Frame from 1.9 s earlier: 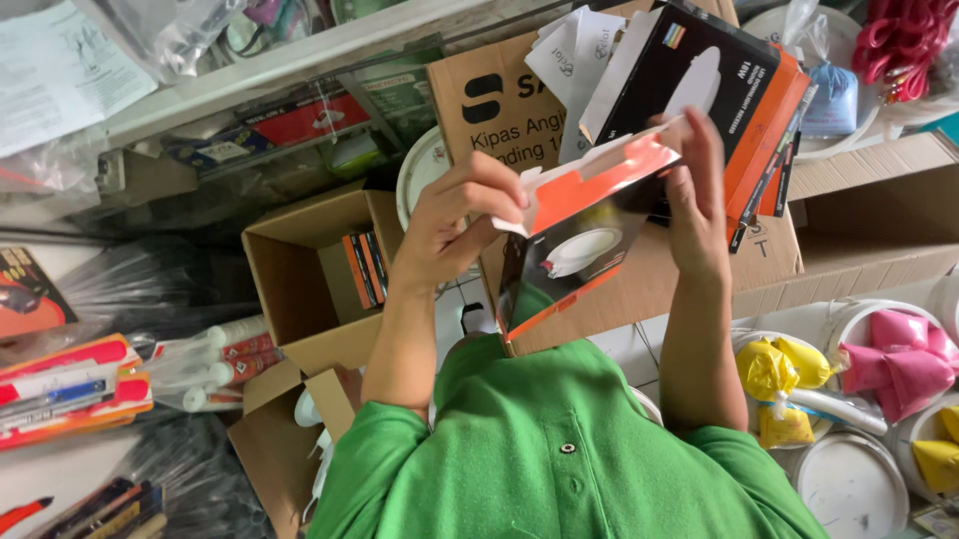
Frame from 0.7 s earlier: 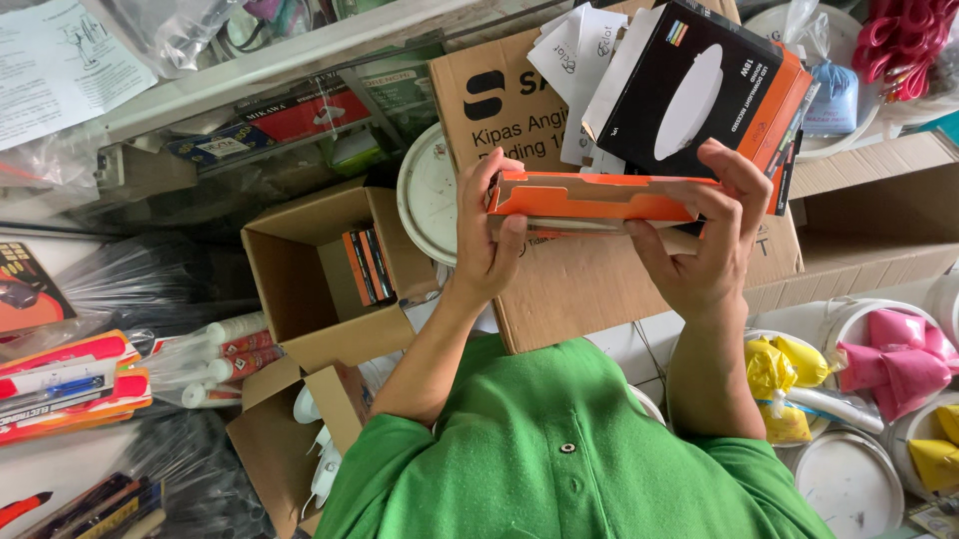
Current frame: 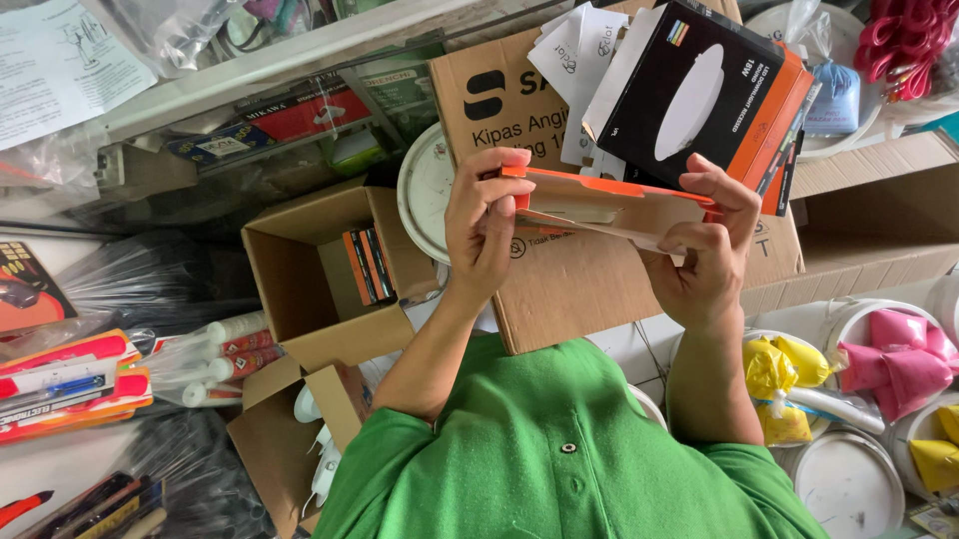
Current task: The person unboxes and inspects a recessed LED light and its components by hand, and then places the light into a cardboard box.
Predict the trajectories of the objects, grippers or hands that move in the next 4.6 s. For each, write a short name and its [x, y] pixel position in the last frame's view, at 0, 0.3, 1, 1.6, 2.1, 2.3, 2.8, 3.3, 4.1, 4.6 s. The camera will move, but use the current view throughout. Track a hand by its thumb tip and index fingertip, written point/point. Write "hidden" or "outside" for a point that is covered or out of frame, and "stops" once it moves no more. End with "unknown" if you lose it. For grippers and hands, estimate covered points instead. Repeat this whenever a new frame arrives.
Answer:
black and orange LED downlight box: [602, 210] [609, 206] [609, 209] [603, 208] [605, 203] [606, 206] [564, 195] [537, 189] [544, 186] [544, 183]
left hand: [509, 192]/[527, 188] [552, 222]/[557, 212] [549, 232]/[553, 228] [532, 207]/[529, 187] [526, 197]/[533, 180] [517, 191]/[524, 186] [493, 206]/[498, 170] [461, 208]/[468, 166] [473, 223]/[478, 184] [474, 220]/[479, 183]
right hand: [629, 226]/[671, 233] [643, 224]/[690, 203] [695, 226]/[693, 210] [695, 218]/[713, 211] [692, 223]/[696, 208] [695, 219]/[692, 211] [634, 200]/[651, 144] [626, 201]/[626, 150] [630, 208]/[628, 169] [626, 206]/[626, 179]

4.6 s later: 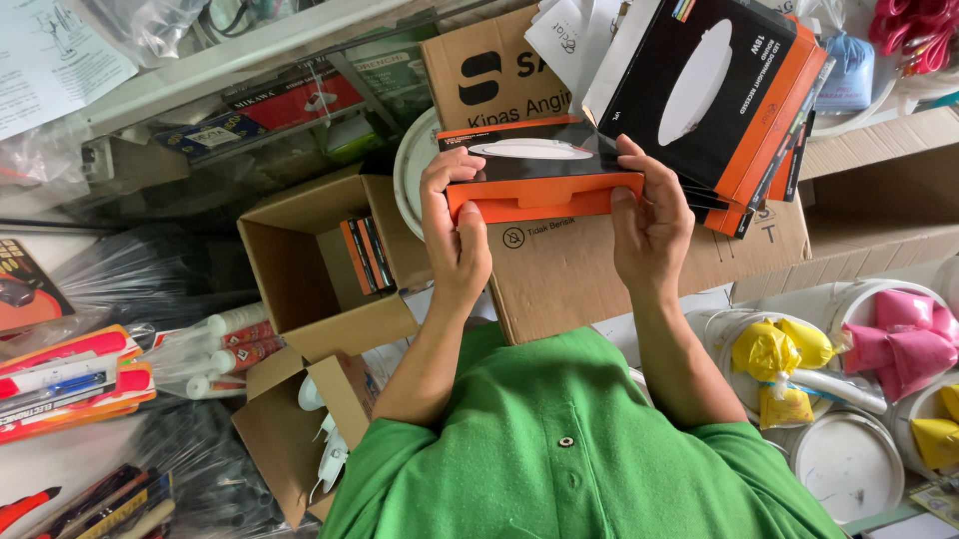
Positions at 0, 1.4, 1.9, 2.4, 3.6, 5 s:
left hand: [467, 211]/[471, 174] [492, 211]/[494, 174] [482, 204]/[485, 175] [486, 202]/[490, 171] [488, 211]/[478, 157] [507, 225]/[475, 171]
right hand: [626, 193]/[626, 165] [571, 201]/[593, 165] [577, 207]/[589, 170] [558, 221]/[569, 191] [572, 217]/[585, 186] [641, 201]/[677, 166]

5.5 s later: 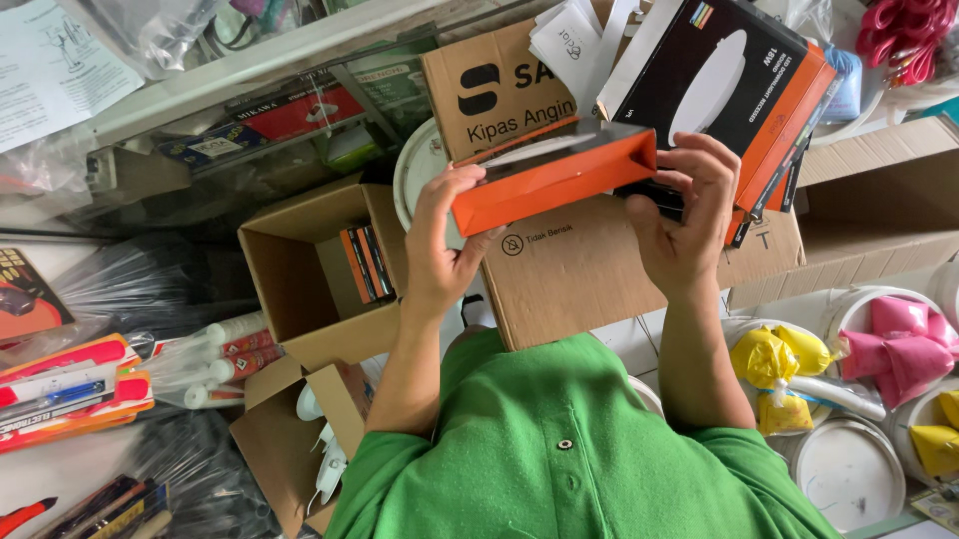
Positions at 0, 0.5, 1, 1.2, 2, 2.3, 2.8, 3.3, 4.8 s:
black and orange LED downlight box: [551, 172] [494, 120] [566, 164] [549, 192] [570, 202] [567, 193] [572, 196] [582, 194] [324, 278]
left hand: [505, 223]/[470, 179] [402, 184]/[417, 161] [462, 200]/[412, 167] [477, 190]/[452, 139] [456, 197]/[466, 161] [463, 206]/[465, 162] [475, 221]/[477, 183] [487, 226]/[480, 185] [294, 323]/[247, 296]
right hand: [633, 192]/[677, 156] [578, 241]/[612, 164] [651, 202]/[660, 166] [638, 228]/[644, 176] [682, 208]/[685, 182] [674, 210]/[672, 169] [650, 216]/[671, 177] [667, 218]/[685, 169] [403, 264]/[403, 189]

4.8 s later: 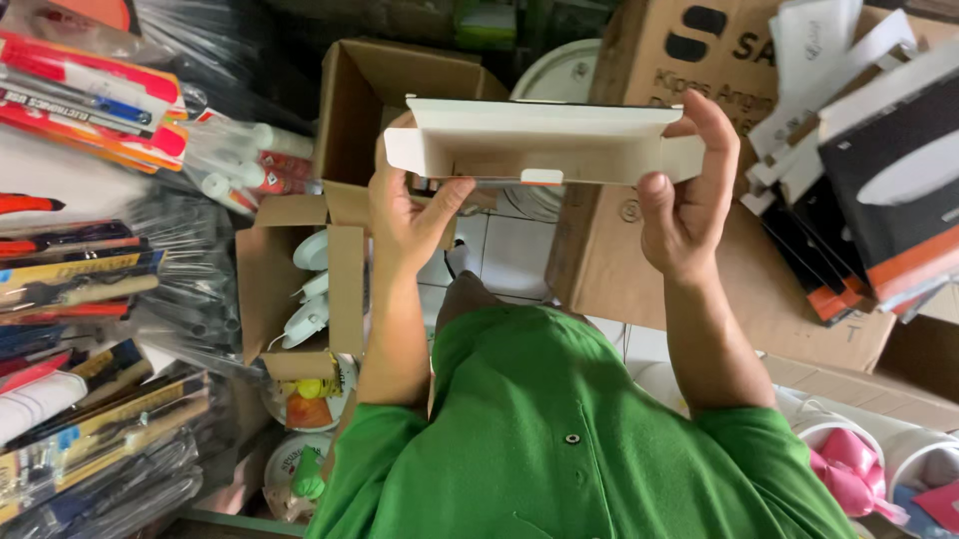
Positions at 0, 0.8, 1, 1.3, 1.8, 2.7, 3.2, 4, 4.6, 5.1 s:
black and orange LED downlight box: [542, 145] [406, 114] [431, 114] [505, 99] [648, 108] [677, 64] [680, 54] [778, 26] [824, 88] [639, 20]
white instruction leaflet: [832, 82] [832, 82] [832, 82] [832, 82] [832, 82] [832, 82] [879, 82] [845, 197] [890, 174] outside
left hand: [473, 172]/[435, 114] [362, 160]/[324, 133] [390, 166]/[353, 132] [460, 155]/[420, 122] [591, 166]/[581, 124] [624, 131]/[636, 95] [619, 128]/[640, 89] [676, 84]/[660, 16] [737, 111]/[728, 38] [578, 22]/outside
right hand: [648, 180]/[697, 105] [506, 80]/[499, 48] [526, 91]/[520, 66] [617, 124]/[628, 85] [709, 178]/[747, 143] [727, 163]/[792, 133] [728, 158]/[805, 135] outside outside outside

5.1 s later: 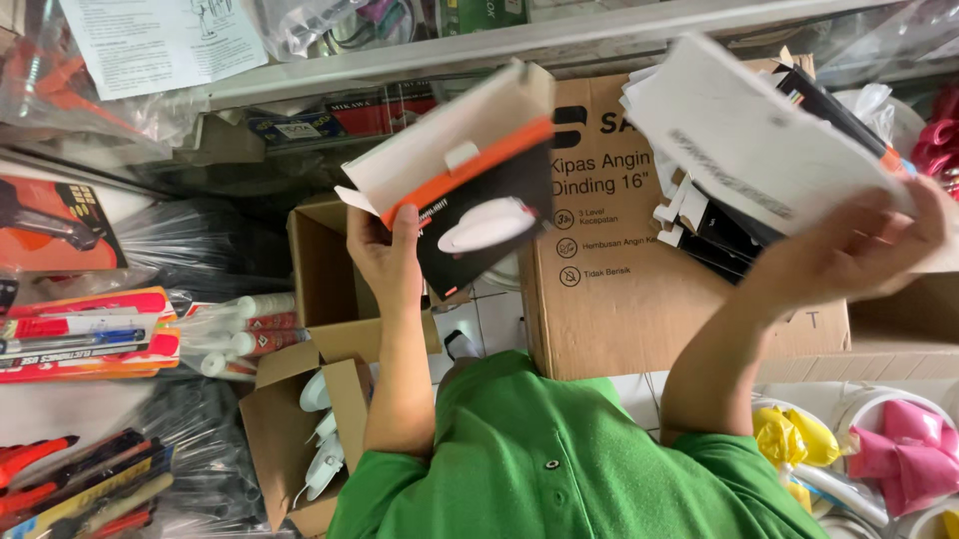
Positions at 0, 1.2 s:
black and orange LED downlight box: [462, 187] [578, 219]
white instruction leaflet: [757, 142] [824, 203]
left hand: [412, 207]/[395, 186] [517, 254]/[501, 202]
right hand: [882, 192]/[905, 184] [796, 196]/[837, 194]

